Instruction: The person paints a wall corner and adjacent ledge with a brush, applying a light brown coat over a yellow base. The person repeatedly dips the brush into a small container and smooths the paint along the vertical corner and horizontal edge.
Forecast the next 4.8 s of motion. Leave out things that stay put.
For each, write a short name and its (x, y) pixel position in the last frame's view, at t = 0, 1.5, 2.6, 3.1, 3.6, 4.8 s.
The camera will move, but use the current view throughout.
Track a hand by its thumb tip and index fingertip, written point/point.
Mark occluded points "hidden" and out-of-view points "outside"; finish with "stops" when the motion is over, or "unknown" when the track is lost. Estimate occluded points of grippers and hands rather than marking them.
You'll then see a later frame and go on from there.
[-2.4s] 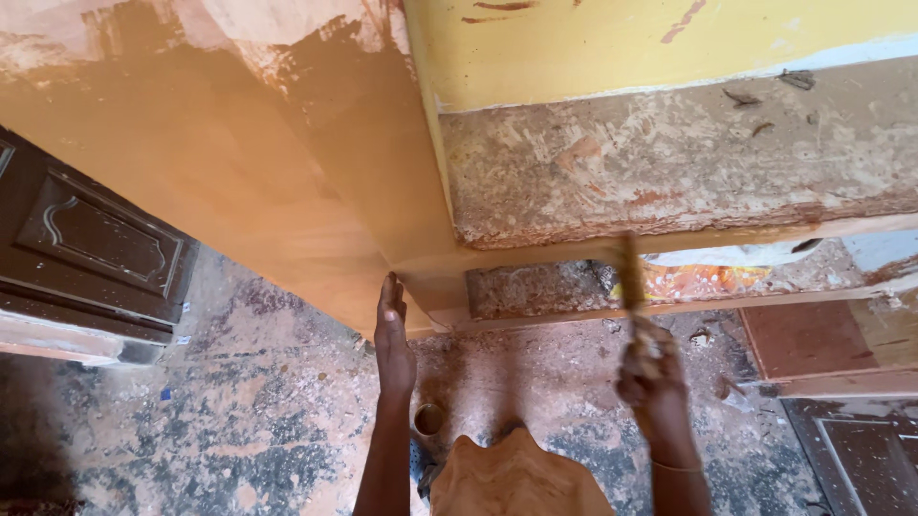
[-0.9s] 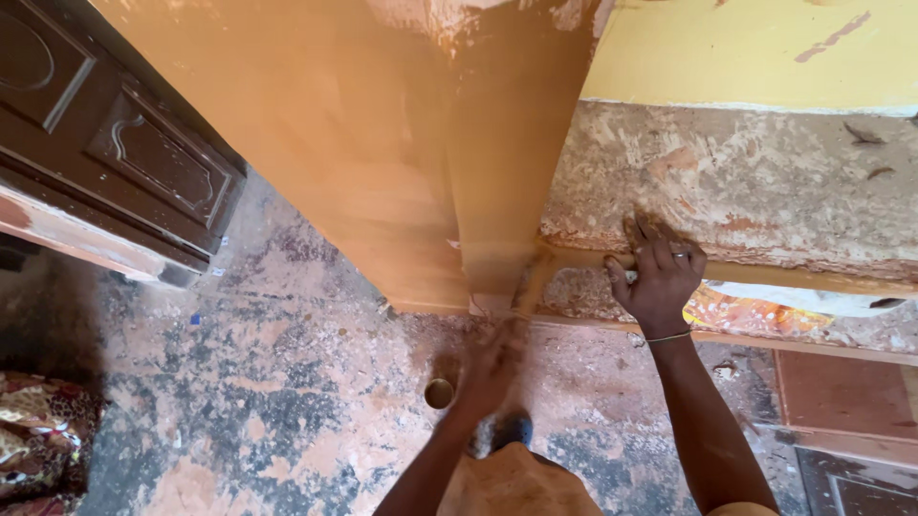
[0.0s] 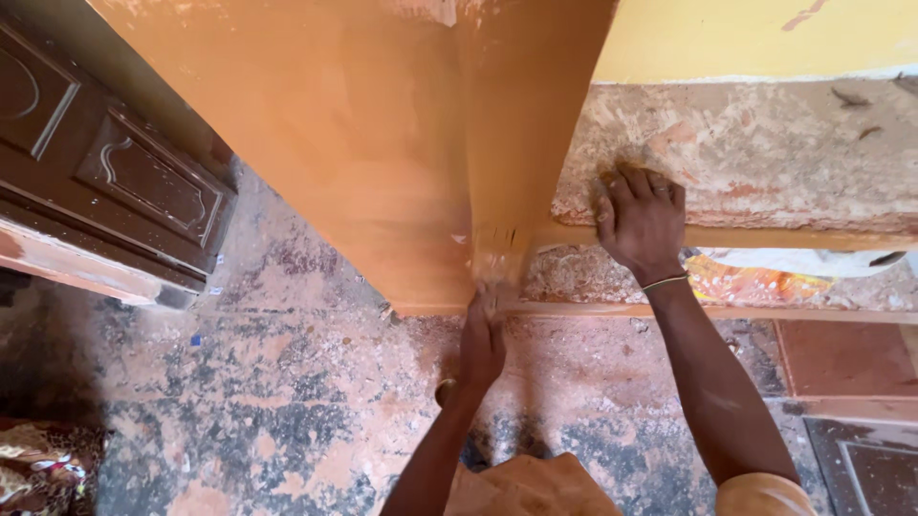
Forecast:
wide flat paintbrush: (495, 272) (531, 285) (499, 216) (489, 334) (524, 242) (467, 322)
left hand: (496, 317)/(479, 289) (526, 348)/(515, 299) (493, 293)/(489, 259) (487, 350)/(478, 329) (513, 317)/(507, 276) (466, 361)/(451, 333)

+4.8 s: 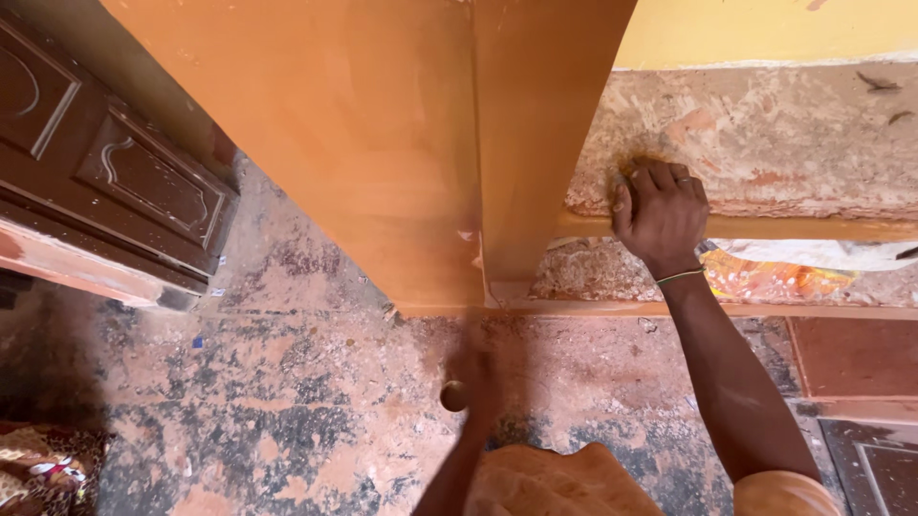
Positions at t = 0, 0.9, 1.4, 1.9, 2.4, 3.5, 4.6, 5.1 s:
wide flat paintbrush: (476, 318) (448, 306) (502, 293) (503, 224) (500, 333) (491, 352) (555, 306) (375, 306)
left hand: (475, 358)/(460, 330) (474, 351)/(469, 330) (505, 345)/(493, 310) (499, 310)/(493, 265) (511, 355)/(504, 326) (488, 368)/(488, 348) (532, 347)/(535, 315) (410, 348)/(387, 325)

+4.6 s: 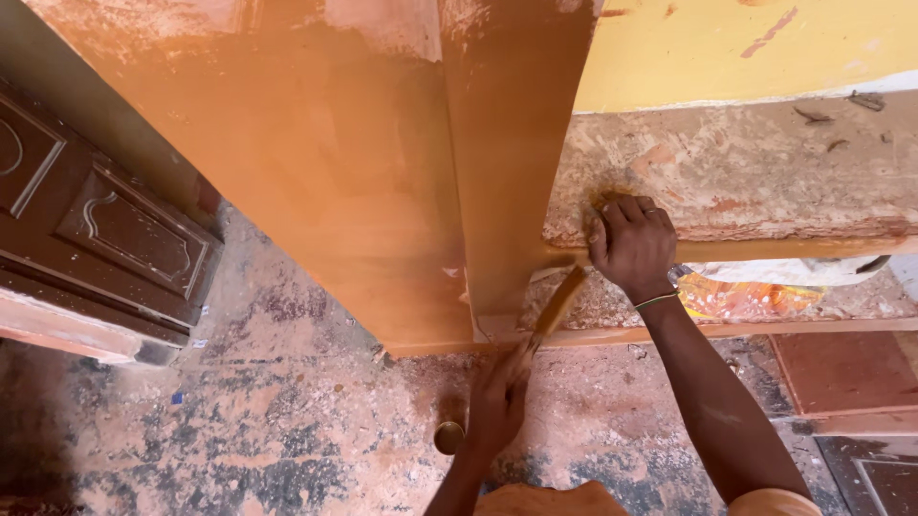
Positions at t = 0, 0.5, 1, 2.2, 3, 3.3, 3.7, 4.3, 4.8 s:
wide flat paintbrush: (542, 328) (366, 336) (585, 349) (481, 351) (533, 210) (520, 306) (494, 382) (476, 313) (492, 321)
left hand: (522, 370)/(523, 338) (401, 376)/(378, 354) (572, 401)/(570, 364) (485, 394)/(475, 374) (501, 299)/(488, 256) (522, 347)/(516, 324) (492, 418)/(488, 400) (470, 362)/(464, 329) (482, 354)/(495, 331)

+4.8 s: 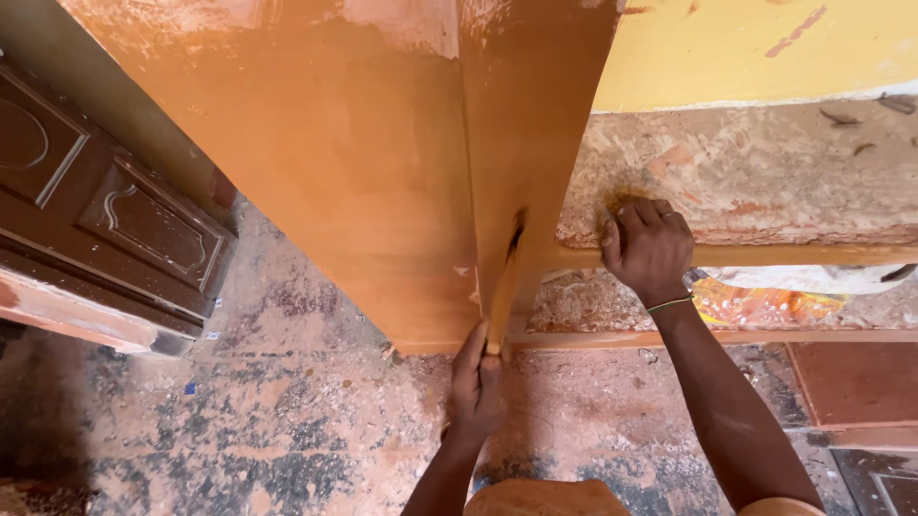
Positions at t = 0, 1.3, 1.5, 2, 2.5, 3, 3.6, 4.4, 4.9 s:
wide flat paintbrush: (498, 322) (517, 330) (497, 276) (502, 378) (499, 271) (491, 390) (533, 273) (533, 298) (502, 288)
left hand: (487, 356)/(500, 333) (506, 365)/(516, 348) (493, 326)/(504, 311) (502, 402)/(506, 392) (487, 353)/(494, 316) (492, 390)/(494, 392) (520, 356)/(519, 321) (520, 371)/(512, 323) (496, 330)/(492, 303)

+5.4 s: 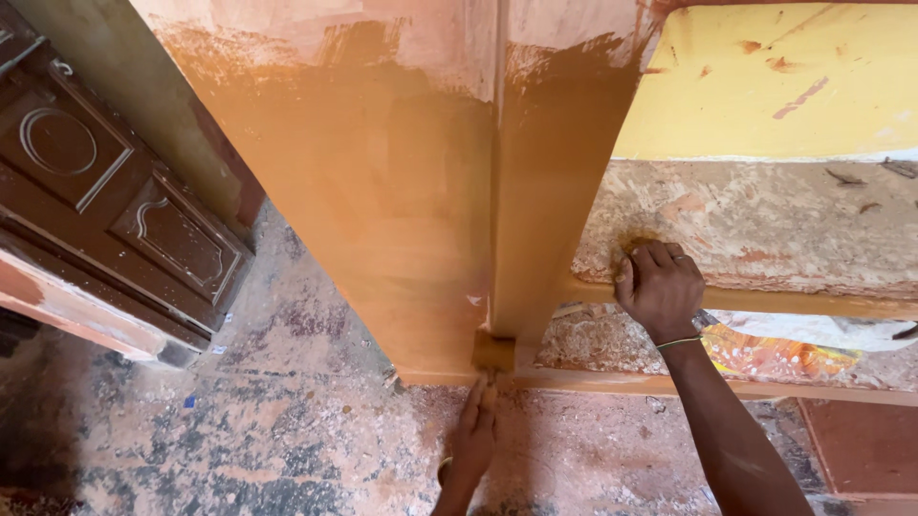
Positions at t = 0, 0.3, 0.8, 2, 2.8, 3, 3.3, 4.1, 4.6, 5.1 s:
wide flat paintbrush: (492, 368) (502, 301) (550, 237) (534, 236) (525, 326) (520, 256) (505, 290) (551, 280) (526, 353) (529, 340)
left hand: (491, 399)/(486, 378) (486, 376)/(482, 325) (530, 329)/(523, 278) (520, 331)/(519, 291) (515, 388)/(509, 347) (504, 360)/(494, 304) (502, 356)/(494, 319) (520, 374)/(516, 317) (519, 406)/(514, 370) (514, 391)/(508, 353)

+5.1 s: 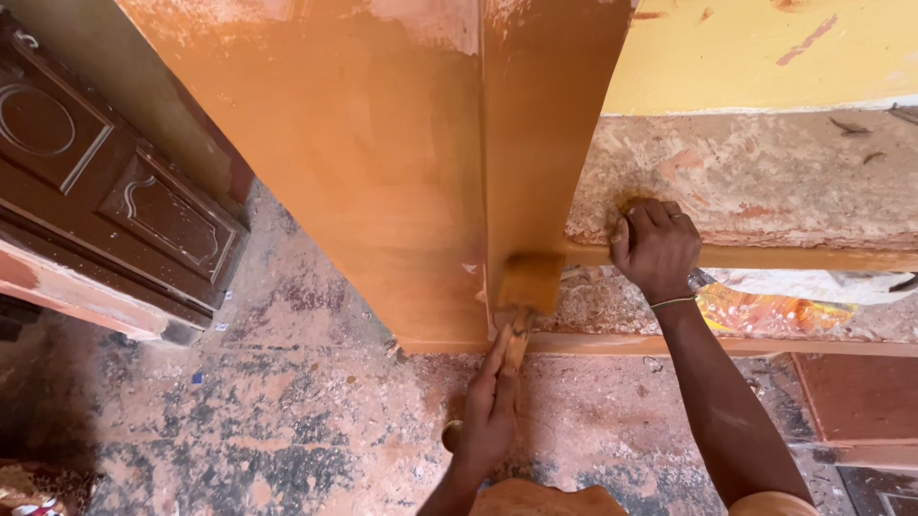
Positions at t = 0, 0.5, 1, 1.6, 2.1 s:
wide flat paintbrush: (522, 312) (515, 301) (512, 341) (540, 287) (625, 328)
left hand: (508, 365)/(501, 327) (507, 342)/(498, 310) (502, 372)/(495, 345) (530, 371)/(515, 321) (637, 418)/(626, 373)
right hand: (624, 220)/(629, 217) (624, 222)/(628, 218) (624, 221)/(628, 216) (647, 225)/(646, 229) (625, 366)/(622, 339)

